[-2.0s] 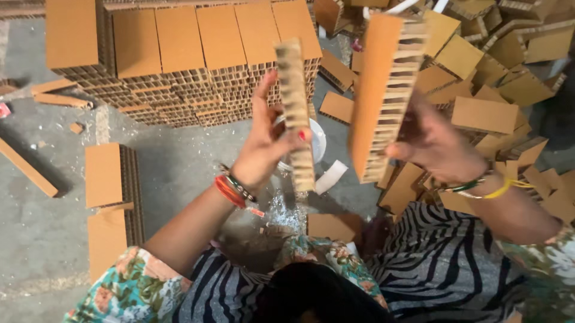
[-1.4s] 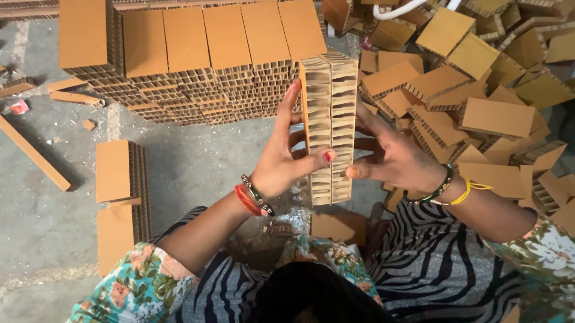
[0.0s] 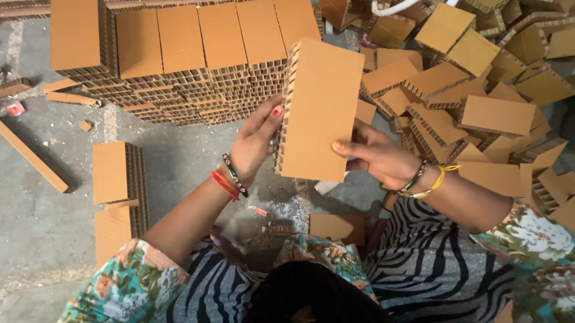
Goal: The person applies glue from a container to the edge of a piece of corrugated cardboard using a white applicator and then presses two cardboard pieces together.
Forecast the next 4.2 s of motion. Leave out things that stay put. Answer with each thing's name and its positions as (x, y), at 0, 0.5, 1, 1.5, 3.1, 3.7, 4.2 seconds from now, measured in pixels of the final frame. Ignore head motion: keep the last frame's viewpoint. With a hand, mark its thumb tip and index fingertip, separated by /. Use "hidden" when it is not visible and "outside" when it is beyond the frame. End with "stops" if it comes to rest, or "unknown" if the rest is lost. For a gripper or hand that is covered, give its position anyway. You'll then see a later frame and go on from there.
white foam applicator: (325, 187) (325, 187) (325, 187) (325, 187) (325, 187) (329, 180) (332, 175)
brown honeycomb cardboard piece: (286, 112) (289, 108) outside (128, 1) (137, 30) stops
brown honeycomb cardboard piece: (322, 109) (315, 111) (165, 23) (164, 22) hidden (144, 62) (144, 62)
brown honeycomb cardboard piece: (491, 178) (491, 178) (491, 178) (491, 178) (485, 171) (356, 166) (287, 157)
left hand: (278, 113)/(285, 99) (308, 127)/(267, 76) (163, 22)/outside (161, 23)/(120, 1) unknown
right hand: (340, 143)/(331, 127) (320, 168)/(321, 119) (358, 202)/(352, 175) (352, 196)/(342, 168) (427, 185)/(418, 167) (383, 158)/(377, 134) (345, 181)/(325, 169)

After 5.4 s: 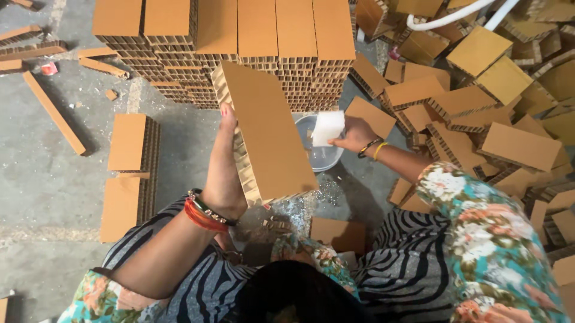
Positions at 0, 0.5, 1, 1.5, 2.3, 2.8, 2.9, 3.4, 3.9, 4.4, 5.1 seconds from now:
white foam applicator: (328, 129) (334, 129) (384, 108) (387, 126) (372, 244) (402, 157) (416, 134) (392, 159) (433, 112) (502, 203) (380, 157)
brown honeycomb cardboard piece: (264, 133) (265, 127) (283, 129) (289, 147) (288, 147) (296, 162) (302, 163) (279, 138) (301, 153) (288, 146) (292, 130)
left hand: (225, 106)/(270, 109) (230, 101)/(277, 108) (254, 104)/(299, 117) (271, 123)/(308, 128) (270, 120)/(304, 131) (283, 128)/(315, 143) (284, 130)/(317, 142) (250, 108)/(291, 119) (273, 122)/(309, 134) (256, 114)/(295, 123) (256, 106)/(292, 114)
right hand: (329, 141)/(331, 125) (344, 143)/(348, 117) (336, 138)/(342, 98) (330, 143)/(338, 110) (340, 219)/(319, 214) (338, 138)/(342, 113) (347, 124)/(355, 96) (334, 162)/(338, 133) (349, 122)/(363, 95) (350, 193)/(325, 174) (366, 170)/(356, 159)

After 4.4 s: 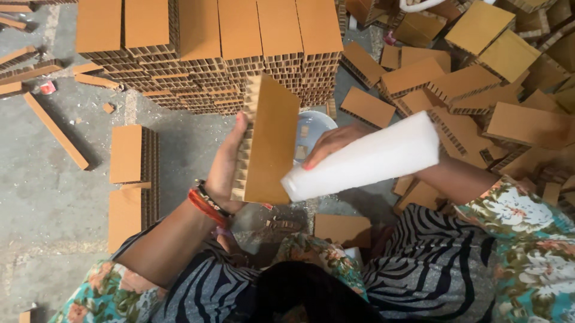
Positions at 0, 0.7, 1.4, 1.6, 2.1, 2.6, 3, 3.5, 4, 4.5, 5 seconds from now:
white foam applicator: (364, 159) (362, 145) (296, 193) (291, 190) stops
brown honeycomb cardboard piece: (267, 140) (264, 124) (265, 124) (258, 120) (253, 122) (300, 147) (299, 152) (273, 136) (290, 130) (291, 131) (262, 95)
brown honeycomb cardboard piece: hidden (328, 184) (328, 184) (323, 191) (341, 178) (317, 148) (320, 152) (300, 130) (289, 190) (315, 142) (281, 100)
left hand: (238, 112)/(278, 118) (235, 104)/(273, 109) (238, 107)/(277, 115) (229, 105)/(270, 111) (262, 132)/(250, 96) (308, 174)/(291, 112) (312, 174)/(292, 117) (270, 127)/(298, 120) (268, 125)/(287, 127) (288, 140)/(277, 118) (275, 107)/(238, 68)
right hand: (339, 184)/(313, 166) (363, 161)/(353, 151) (308, 204)/(295, 188) (321, 193)/(309, 182) (352, 201)/(323, 148) (319, 184)/(331, 94) (321, 188)/(330, 105) (333, 147)/(330, 100) (332, 135)/(321, 123) (324, 143)/(316, 121) (325, 162)/(319, 115)

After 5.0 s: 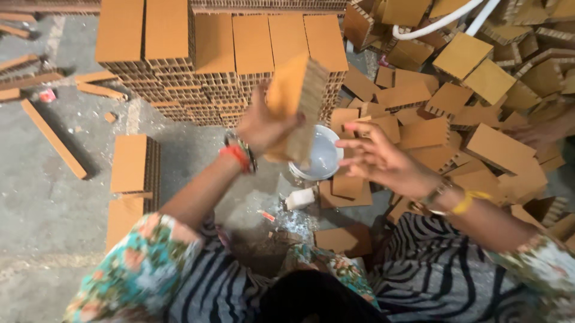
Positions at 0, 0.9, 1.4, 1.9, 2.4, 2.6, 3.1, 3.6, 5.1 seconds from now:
brown honeycomb cardboard piece: (287, 108) (209, 26) (211, 31) (212, 29) (210, 29) (206, 25) (210, 23) (209, 19) (206, 30)
brown honeycomb cardboard piece: (310, 112) (228, 34) (230, 35) (232, 35) hidden hidden hidden hidden (212, 64)
left hand: (301, 119)/(264, 82) (235, 36)/(201, 14) (236, 37)/(204, 18) (235, 36)/(207, 25) (235, 33)/(201, 22) (237, 37)/(200, 21) (239, 60)/(216, 27) (235, 57)/(230, 25) (270, 127)/(236, 78)
right hand: (354, 171)/(346, 128) (379, 247)/(364, 211) (382, 248)/(366, 212) (382, 249)/(366, 212) (381, 246)/(367, 211) (385, 245)/(368, 211) (388, 245)/(370, 211) (390, 248)/(372, 212) (302, 209)/(286, 184)

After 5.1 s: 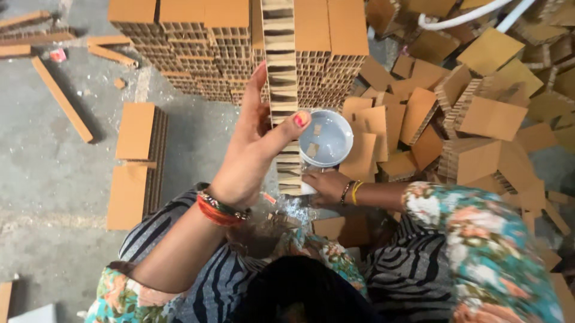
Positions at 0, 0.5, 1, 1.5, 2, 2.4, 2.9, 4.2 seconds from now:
white foam applicator: (307, 188) (346, 118) (344, 137) (354, 121) (392, 99) (420, 78) (406, 153) (459, 97)
brown honeycomb cardboard piece: (283, 94) (235, 90) (282, 89) (279, 86) (296, 101) (317, 120) (312, 130) (328, 140)
left hand: (303, 125)/(268, 65) (250, 118)/(234, 65) (300, 110)/(281, 62) (281, 98)/(284, 75) (286, 92)/(301, 88) (297, 102)/(327, 114) (297, 116)/(326, 125) (310, 120)/(342, 139)
right hand: (312, 204)/(297, 177) (351, 128)/(358, 98) (340, 152)/(342, 130) (348, 142)/(347, 124) (377, 127)/(381, 106) (355, 103)/(366, 79) (345, 165)/(345, 139) (383, 110)/(398, 89)

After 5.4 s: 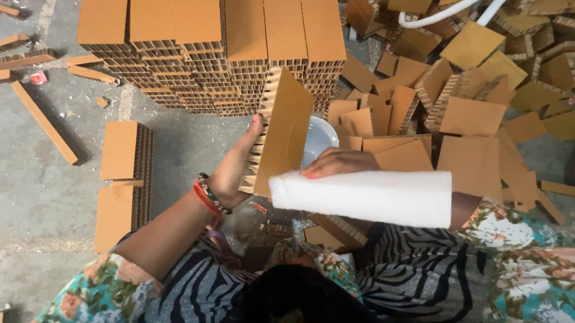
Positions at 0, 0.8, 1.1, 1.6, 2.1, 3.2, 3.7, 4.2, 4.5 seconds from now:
white foam applicator: (361, 196) (242, 171) (235, 180) (247, 177) (247, 177) (247, 177) (247, 177) hidden hidden
brown honeycomb cardboard piece: (279, 133) (204, 72) (192, 73) (203, 72) (295, 135) (310, 149) (309, 149) (290, 127) (276, 126)
brown honeycomb cardboard piece: hidden (282, 196) (282, 196) (287, 204) (332, 134) (339, 149) (339, 149) (311, 122) (301, 120)
left hand: (257, 118)/(291, 129) (166, 66)/(215, 71) (153, 62)/(198, 59) (170, 66)/(205, 60) (304, 155)/(284, 107) (324, 171)/(298, 125) (323, 170)/(296, 124) (290, 126)/(306, 124) (277, 120)/(302, 121)
right hand: (320, 180)/(316, 160) (248, 183)/(247, 161) (260, 193)/(254, 168) (313, 204)/(289, 185) (328, 174)/(341, 105) (327, 187)/(334, 124) (328, 185)/(333, 126) (351, 148)/(326, 117) (331, 163)/(319, 120)

